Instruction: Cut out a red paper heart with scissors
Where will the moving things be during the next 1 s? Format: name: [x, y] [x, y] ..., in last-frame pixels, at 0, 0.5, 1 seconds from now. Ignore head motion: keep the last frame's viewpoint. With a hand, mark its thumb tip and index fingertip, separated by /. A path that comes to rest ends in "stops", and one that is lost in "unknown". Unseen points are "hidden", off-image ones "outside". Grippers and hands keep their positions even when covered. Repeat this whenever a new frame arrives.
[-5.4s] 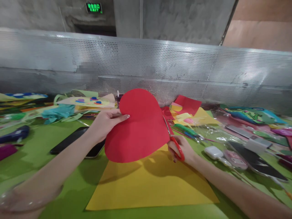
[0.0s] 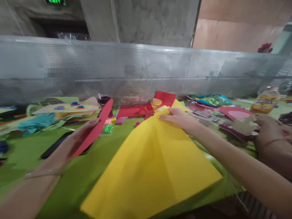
large yellow paper sheet: [153, 165] [116, 138] [121, 136]
right hand: [158, 118]/[162, 120] [140, 119]/[139, 123] unknown

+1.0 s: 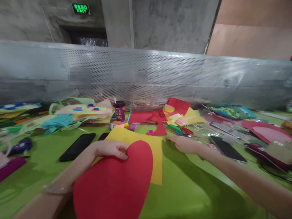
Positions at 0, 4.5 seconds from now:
red paper heart: [116, 182] [147, 169]
left hand: [129, 159]/[134, 161] [141, 171]/[145, 173]

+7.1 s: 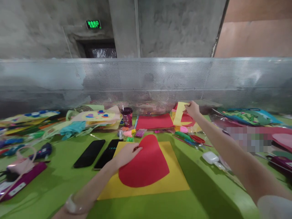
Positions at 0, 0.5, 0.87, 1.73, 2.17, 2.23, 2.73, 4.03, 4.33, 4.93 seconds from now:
red paper heart: [145, 164] [145, 164] [145, 162] [145, 163] [147, 163] [148, 161] [148, 160] [153, 141] [153, 142] [146, 138]
red-handled scissors: [195, 138] [195, 138] [195, 138] [186, 129] [165, 137] [166, 135] [171, 137] [183, 134] [184, 135] [184, 138]
pale yellow paper scrap: [181, 113] [187, 117] [191, 120] [189, 121] stops
left hand: [142, 147]/[137, 153] [142, 147]/[138, 153] [143, 146]/[140, 151] [143, 149]/[143, 149] [144, 149]/[146, 149] [144, 149]/[146, 147] [143, 148]/[143, 146] [139, 137]/[139, 136] [140, 142]/[140, 140] [139, 143]/[139, 140]

